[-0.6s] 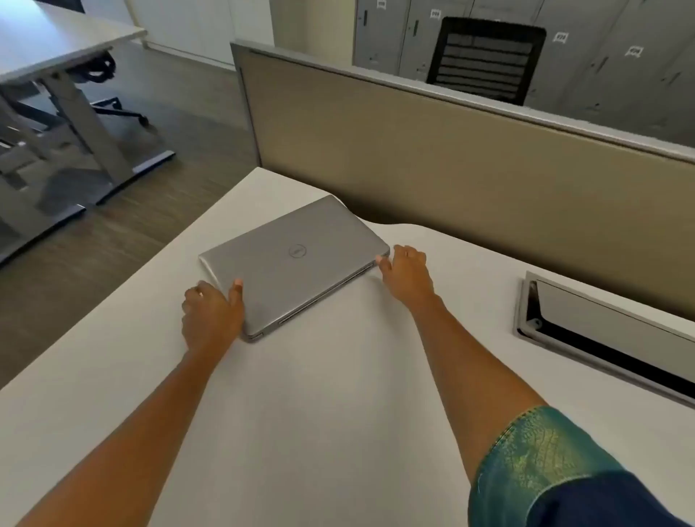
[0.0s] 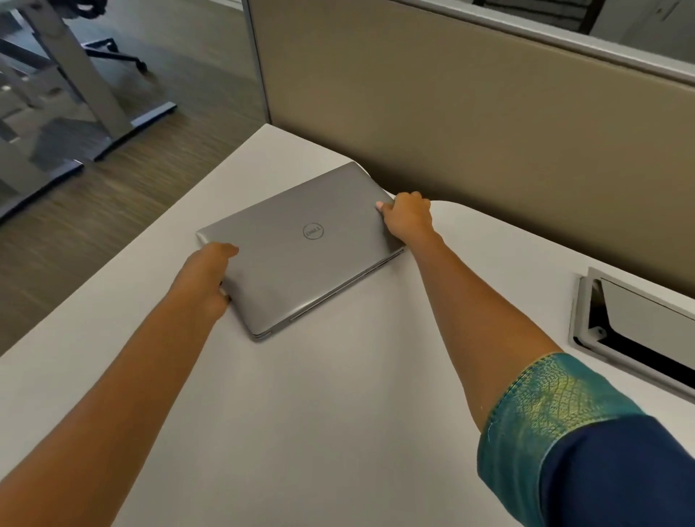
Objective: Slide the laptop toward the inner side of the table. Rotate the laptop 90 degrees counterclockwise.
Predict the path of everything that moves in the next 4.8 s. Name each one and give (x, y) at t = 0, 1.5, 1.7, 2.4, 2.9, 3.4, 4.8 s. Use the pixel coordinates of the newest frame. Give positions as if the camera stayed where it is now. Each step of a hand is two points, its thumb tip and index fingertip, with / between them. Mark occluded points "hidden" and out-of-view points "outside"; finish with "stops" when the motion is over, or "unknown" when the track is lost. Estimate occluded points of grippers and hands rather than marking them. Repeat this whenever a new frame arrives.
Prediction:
silver Dell laptop: (308, 239) outside outside outside outside outside outside
left hand: (239, 251)/(235, 247) outside outside (592, 508)/(583, 504) (599, 513)/(575, 492) outside/(671, 478) outside
right hand: (381, 198)/(398, 202) outside outside outside outside outside outside

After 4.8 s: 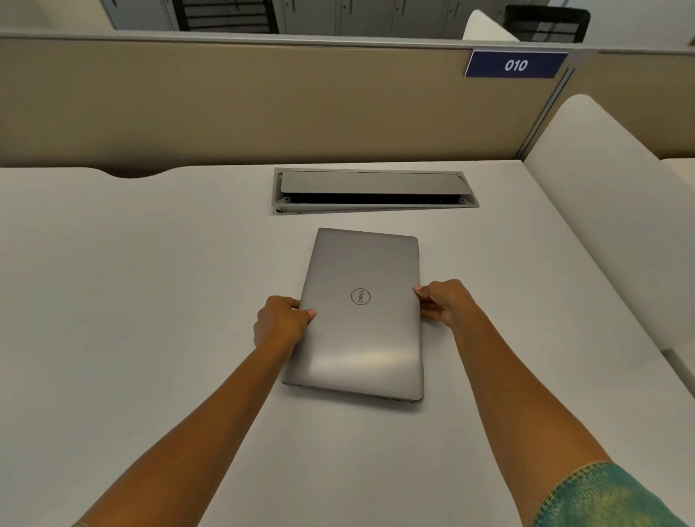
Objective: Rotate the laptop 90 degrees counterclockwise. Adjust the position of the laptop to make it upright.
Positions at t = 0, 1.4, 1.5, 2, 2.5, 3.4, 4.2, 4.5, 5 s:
silver Dell laptop: (359, 301) (364, 304) (364, 302) (356, 307) (359, 321) (371, 325) (368, 327) (367, 327) (364, 332)
left hand: (311, 308)/(300, 306) (363, 246)/(344, 236) (364, 250)/(344, 238) (334, 259)/(305, 255) (293, 312)/(263, 321) (301, 334)/(274, 346) (291, 324)/(274, 325) (290, 324)/(276, 331) (284, 330)/(270, 338)
right hand: (412, 293)/(416, 296) (407, 386)/(393, 389) (401, 378)/(391, 390) (417, 361)/(415, 358) (433, 315)/(440, 314) (443, 307)/(449, 300) (447, 318)/(456, 324) (445, 320)/(452, 323) (442, 322)/(452, 316)

